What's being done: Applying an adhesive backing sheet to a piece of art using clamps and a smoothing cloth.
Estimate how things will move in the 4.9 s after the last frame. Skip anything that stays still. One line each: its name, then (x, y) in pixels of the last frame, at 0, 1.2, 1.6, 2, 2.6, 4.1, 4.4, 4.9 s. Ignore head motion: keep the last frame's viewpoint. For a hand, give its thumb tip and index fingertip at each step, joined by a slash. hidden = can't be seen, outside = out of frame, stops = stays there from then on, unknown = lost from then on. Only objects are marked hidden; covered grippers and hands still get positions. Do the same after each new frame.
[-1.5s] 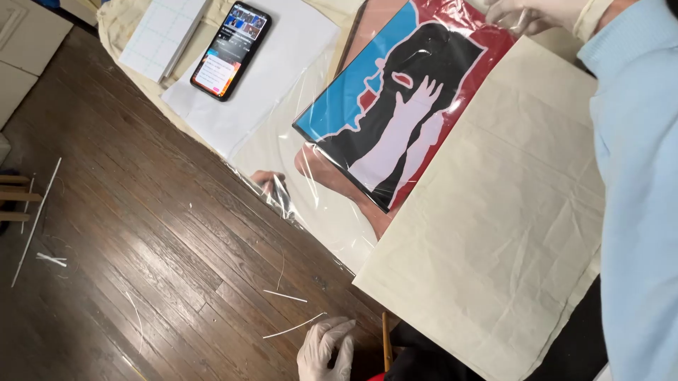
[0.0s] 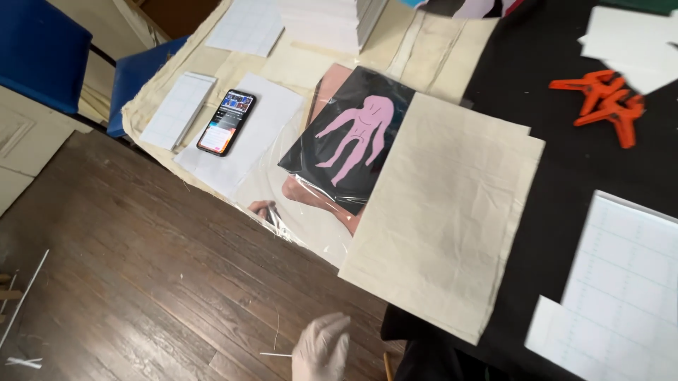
red, blue and black art print: hidden (533, 246) (501, 298) (639, 340) (631, 363) outside outside outside
left hand: (346, 335)/(344, 320) (409, 257)/(408, 216) (438, 298)/(436, 276) (584, 318)/(579, 273) (589, 320)/(572, 272) outside stops

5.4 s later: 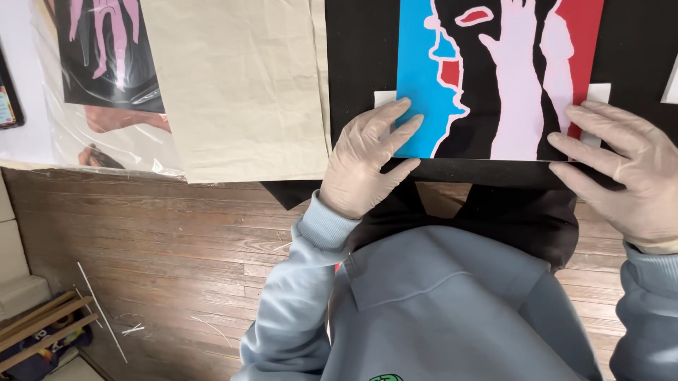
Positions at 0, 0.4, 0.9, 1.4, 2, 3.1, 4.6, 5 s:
red, blue and black art print: (495, 55) (499, 51) (504, 38) (493, 55) (488, 62) (500, 27) (496, 47) (499, 67)
right hand: (553, 168)/(555, 138) (556, 159)/(562, 131) (563, 156)/(564, 127) (554, 156)/(557, 131) (548, 166)/(550, 136) (563, 152)/(562, 123) (556, 152)/(567, 119) (573, 155)/(572, 125)

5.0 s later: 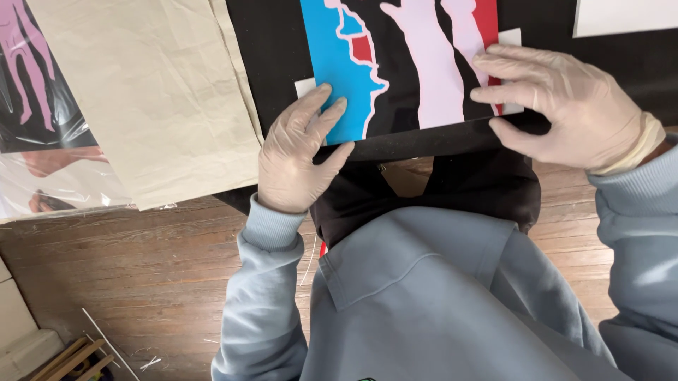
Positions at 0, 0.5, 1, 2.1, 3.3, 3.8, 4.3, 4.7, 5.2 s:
red, blue and black art print: (403, 44) (401, 59) (399, 69) (397, 66) (400, 56) (400, 58) (412, 95) (408, 103) (407, 100)
left hand: (350, 145)/(344, 102) (349, 147)/(344, 108) (349, 154)/(342, 114) (349, 154)/(342, 115) (350, 149)/(345, 111) (350, 149)/(344, 111) (356, 155)/(353, 117) (353, 154)/(348, 117) (343, 160)/(334, 124)
right hand: (494, 115)/(480, 87) (496, 117)/(480, 98) (488, 126)/(473, 105) (483, 131)/(468, 106) (497, 118)/(478, 99) (496, 114)/(482, 97) (505, 121)/(493, 105) unknown

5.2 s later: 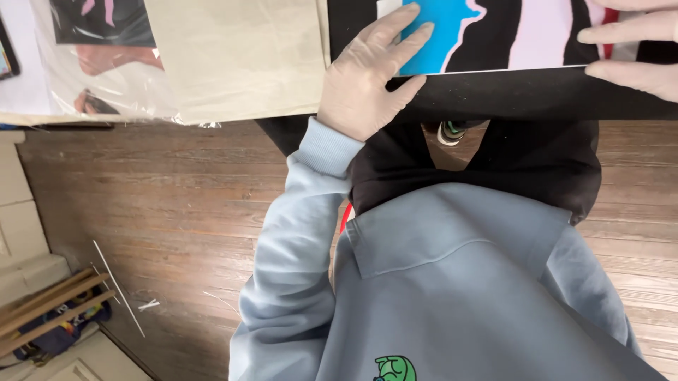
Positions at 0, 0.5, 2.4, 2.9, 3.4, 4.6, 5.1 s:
red, blue and black art print: (506, 23) (509, 19) outside outside outside outside outside
white paper strip: outside outside outside outside (659, 51) (510, 26) (509, 24)
left hand: (422, 77)/(430, 25) (420, 78)/(430, 24) (512, 9)/outside (500, 5)/outside outside outside outside
right hand: (590, 69)/(584, 38) (599, 69)/(593, 35) (622, 65)/(629, 36) unknown

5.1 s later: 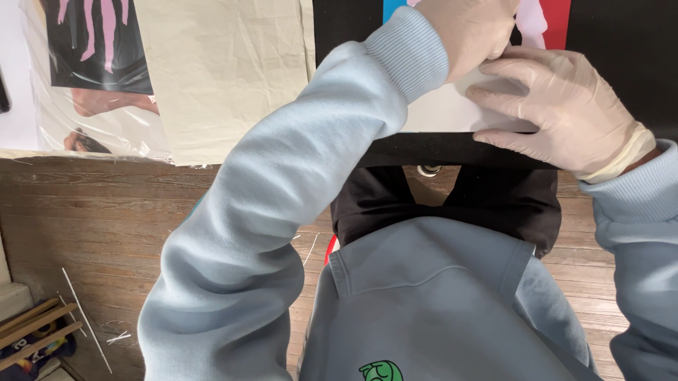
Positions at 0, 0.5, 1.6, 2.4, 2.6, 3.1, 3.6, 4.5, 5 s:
red, blue and black art print: (533, 23) (530, 21) (513, 35) (508, 35) (509, 36) (513, 35) (486, 33) (473, 41) (471, 24)
white paper strip: (462, 103) (465, 100) (486, 120) (474, 117) (474, 118) (476, 119) (498, 120) (486, 113) (473, 103)
left hand: (486, 38)/(479, 39) (479, 47)/(478, 45) (466, 89)/(476, 71) (463, 82)/(477, 68) (462, 79)/(474, 67) (462, 78)/(479, 67) (476, 119)/(472, 108) (450, 156)/(465, 126) (440, 147)/(464, 122)
right hand: (483, 137)/(477, 96) (482, 139)/(478, 96) (525, 153)/(490, 110) (514, 147)/(487, 109) (516, 147)/(487, 108) (516, 146)/(489, 112) (515, 157)/(488, 120) (582, 118)/(583, 100) (521, 157)/(523, 116)

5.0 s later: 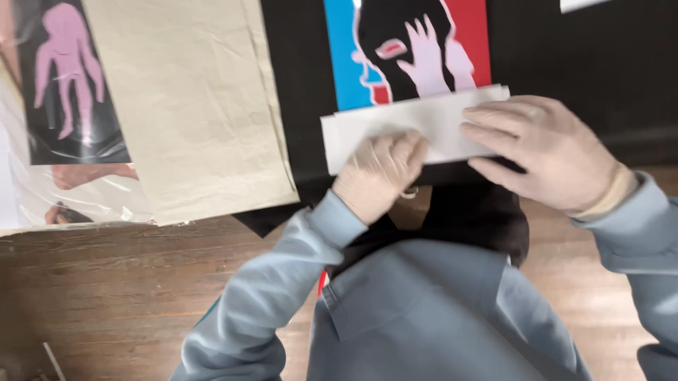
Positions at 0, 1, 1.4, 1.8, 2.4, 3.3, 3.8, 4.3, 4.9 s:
red, blue and black art print: (410, 51) (379, 51) (395, 45) (398, 45) (405, 49) (396, 53) (402, 53) (404, 52) (421, 52)
white paper strip: (417, 123) (396, 138) (413, 131) (413, 130) (419, 134) (414, 135) (415, 132) (416, 131) (424, 137)
orange spring clamp: hidden outside (613, 67) (626, 69) (626, 69) (602, 62) (611, 61) stops
left hand: (404, 162)/(420, 137) (391, 159)/(388, 142) (396, 162)/(413, 136) (407, 165)/(414, 142) (392, 153)/(412, 136) (390, 152)/(400, 146) (393, 156)/(407, 145) (394, 152)/(408, 141) (397, 162)/(420, 141)
right hand: (475, 162)/(469, 126) outside (632, 103)/(643, 96) (499, 177)/(501, 129) (476, 175)/(460, 135) (576, 110)/(660, 44) (506, 179)/(523, 131) (499, 189)/(528, 132) (520, 167)/(497, 168)

